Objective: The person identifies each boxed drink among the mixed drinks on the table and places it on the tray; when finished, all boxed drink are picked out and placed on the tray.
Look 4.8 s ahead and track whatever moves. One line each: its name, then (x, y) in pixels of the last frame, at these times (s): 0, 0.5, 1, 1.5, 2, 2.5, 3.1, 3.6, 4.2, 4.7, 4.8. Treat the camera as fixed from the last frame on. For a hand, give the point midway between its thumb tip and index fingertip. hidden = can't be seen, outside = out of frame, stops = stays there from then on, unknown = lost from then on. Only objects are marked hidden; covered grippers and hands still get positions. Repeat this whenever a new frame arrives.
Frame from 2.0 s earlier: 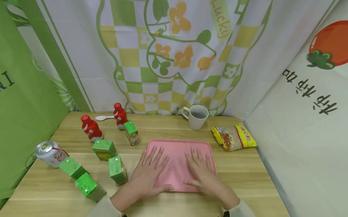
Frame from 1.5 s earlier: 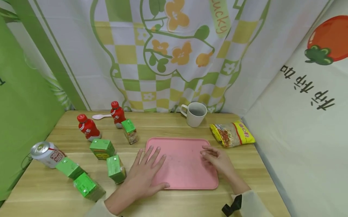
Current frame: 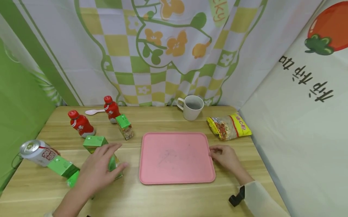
light green drink carton: (114, 165) (113, 165) (113, 165) (120, 157) (138, 140) (155, 137) (152, 137) (152, 136) stops
left hand: (129, 153) (123, 157) (120, 160) (126, 154) (143, 139) (159, 136) (157, 135) (158, 134) (159, 128) (127, 127) (120, 129)

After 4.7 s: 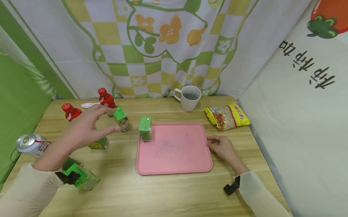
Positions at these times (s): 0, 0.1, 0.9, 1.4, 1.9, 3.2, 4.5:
bright green-topped drink carton: (84, 178) (84, 178) (84, 178) (84, 178) (81, 174) (89, 168) (166, 117)
left hand: (121, 120) (114, 122) (86, 158) (89, 164) (86, 168) (94, 164) (173, 113)

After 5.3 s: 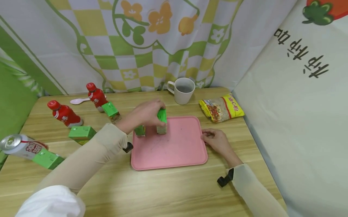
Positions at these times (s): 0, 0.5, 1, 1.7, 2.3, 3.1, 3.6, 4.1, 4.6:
light green drink carton: (48, 160) (48, 160) (48, 160) (48, 160) (48, 160) (48, 160) (37, 167) (42, 168) (47, 163)
left hand: (168, 118) (168, 117) (161, 111) (81, 135) (56, 148) (54, 153) (52, 152) (56, 155) (63, 151)

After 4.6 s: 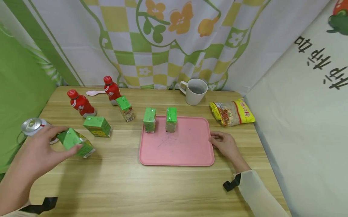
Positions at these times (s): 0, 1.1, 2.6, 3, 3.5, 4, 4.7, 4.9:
light green drink carton: (77, 143) (124, 112) (193, 115) (192, 119) stops
left hand: (79, 138) (127, 107) (200, 113) (199, 117) (199, 117) (200, 110) (145, 92) (136, 94)

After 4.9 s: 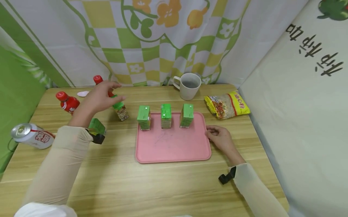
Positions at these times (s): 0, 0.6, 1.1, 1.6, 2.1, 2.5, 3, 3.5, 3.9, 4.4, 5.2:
green and brown drink carton: (120, 109) (120, 108) (119, 108) (119, 107) (119, 107) (120, 105) (136, 119) (145, 133) (146, 137) stops
left hand: (127, 92) (126, 98) (125, 101) (124, 102) (125, 102) (127, 101) (141, 116) (153, 134) (154, 137) (153, 139) (141, 129)

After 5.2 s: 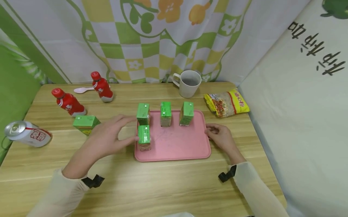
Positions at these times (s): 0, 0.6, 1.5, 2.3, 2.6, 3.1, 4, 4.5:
green drink carton with yellow label: (86, 124) (86, 124) (89, 124) (91, 124) (94, 125) (109, 112) (172, 130) (170, 132)
left hand: (141, 128) (97, 122) (93, 118) (93, 118) (96, 119) (108, 110) (175, 131) (173, 133)

